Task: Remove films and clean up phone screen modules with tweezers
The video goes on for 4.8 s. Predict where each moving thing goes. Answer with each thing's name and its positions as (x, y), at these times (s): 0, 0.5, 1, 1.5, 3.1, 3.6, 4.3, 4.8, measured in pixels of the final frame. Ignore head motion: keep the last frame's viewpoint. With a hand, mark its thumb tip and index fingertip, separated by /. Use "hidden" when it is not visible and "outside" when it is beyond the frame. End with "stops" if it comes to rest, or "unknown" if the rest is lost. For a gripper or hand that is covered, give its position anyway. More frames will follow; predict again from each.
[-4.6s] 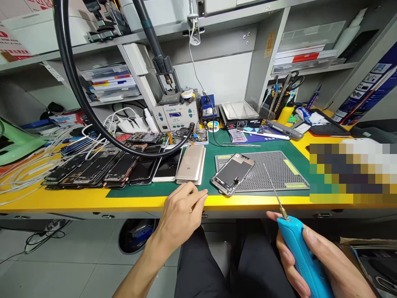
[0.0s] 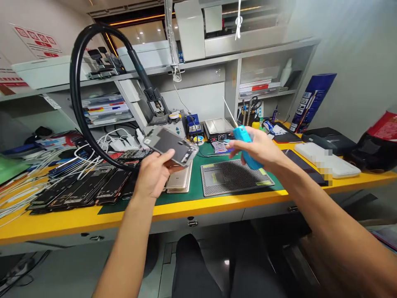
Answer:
phone screen module: (172, 147) (132, 182) (133, 181) (132, 181) (135, 181) (63, 222) hidden outside
blue rotary glue remover tool: (247, 147) (239, 164) (243, 173) stops
left hand: (177, 152)/(176, 154) (143, 185)/(143, 187) (143, 187)/(143, 183) (143, 187)/(142, 181) (146, 186)/(144, 184) unknown
right hand: (227, 146)/(233, 145) (235, 169)/(234, 158) (210, 184)/(203, 177) (196, 189)/(189, 182) (203, 183)/(201, 179) (157, 267)/(160, 253) outside/(85, 291) (96, 294)/(98, 274)

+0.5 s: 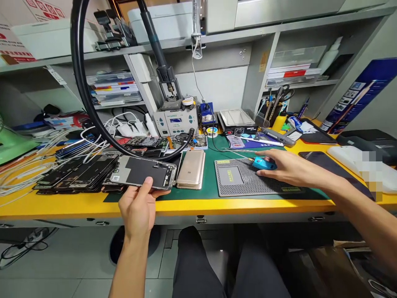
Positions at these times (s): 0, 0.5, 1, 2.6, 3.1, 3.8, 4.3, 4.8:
phone screen module: (142, 173) (143, 172) (142, 172) (145, 172) (62, 215) hidden outside (140, 212)
blue rotary glue remover tool: (264, 164) (270, 175) (270, 175) (270, 175) (270, 175) (270, 175) (270, 175) (264, 169)
right hand: (258, 169)/(255, 155) (229, 183)/(220, 174) (211, 187)/(202, 177) (222, 182)/(221, 177) (165, 268)/(168, 251) (84, 297)/(90, 277) (101, 282)/(103, 262) (257, 169)/(257, 159)

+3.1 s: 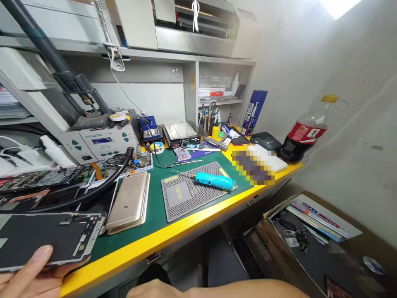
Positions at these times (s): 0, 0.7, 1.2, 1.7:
right hand: outside outside outside (200, 181)/(199, 171)

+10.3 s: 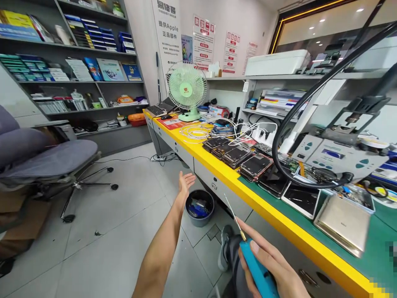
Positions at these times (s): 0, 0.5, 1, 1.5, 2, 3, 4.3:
blue rotary glue remover tool: (259, 272) (257, 282) (255, 294) outside outside outside outside
left hand: (188, 170)/(190, 171) (214, 196)/(217, 196) (232, 214)/(240, 215) (246, 220)/(257, 224) (253, 222)/(263, 227) (288, 265)/(292, 278) outside

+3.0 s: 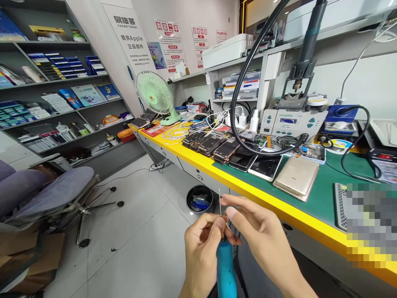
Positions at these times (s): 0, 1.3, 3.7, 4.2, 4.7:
blue rotary glue remover tool: (226, 269) (231, 296) hidden hidden hidden
left hand: (222, 217)/(229, 226) (225, 246)/(235, 261) unknown
right hand: (228, 208)/(222, 202) (221, 211)/(214, 222) unknown

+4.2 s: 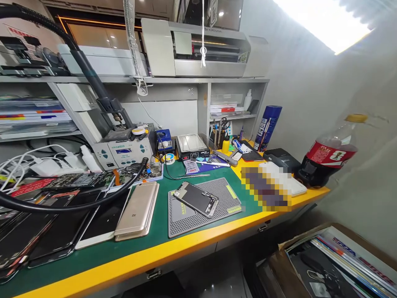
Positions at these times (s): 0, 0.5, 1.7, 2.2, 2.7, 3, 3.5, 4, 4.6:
phone screen module: (196, 199) (196, 199) (196, 199) (196, 199) (196, 199) (199, 200) (198, 197) (172, 187) (147, 147)
blue rotary glue remover tool: hidden hidden hidden hidden outside (234, 291) (245, 250) (205, 179) (184, 163)

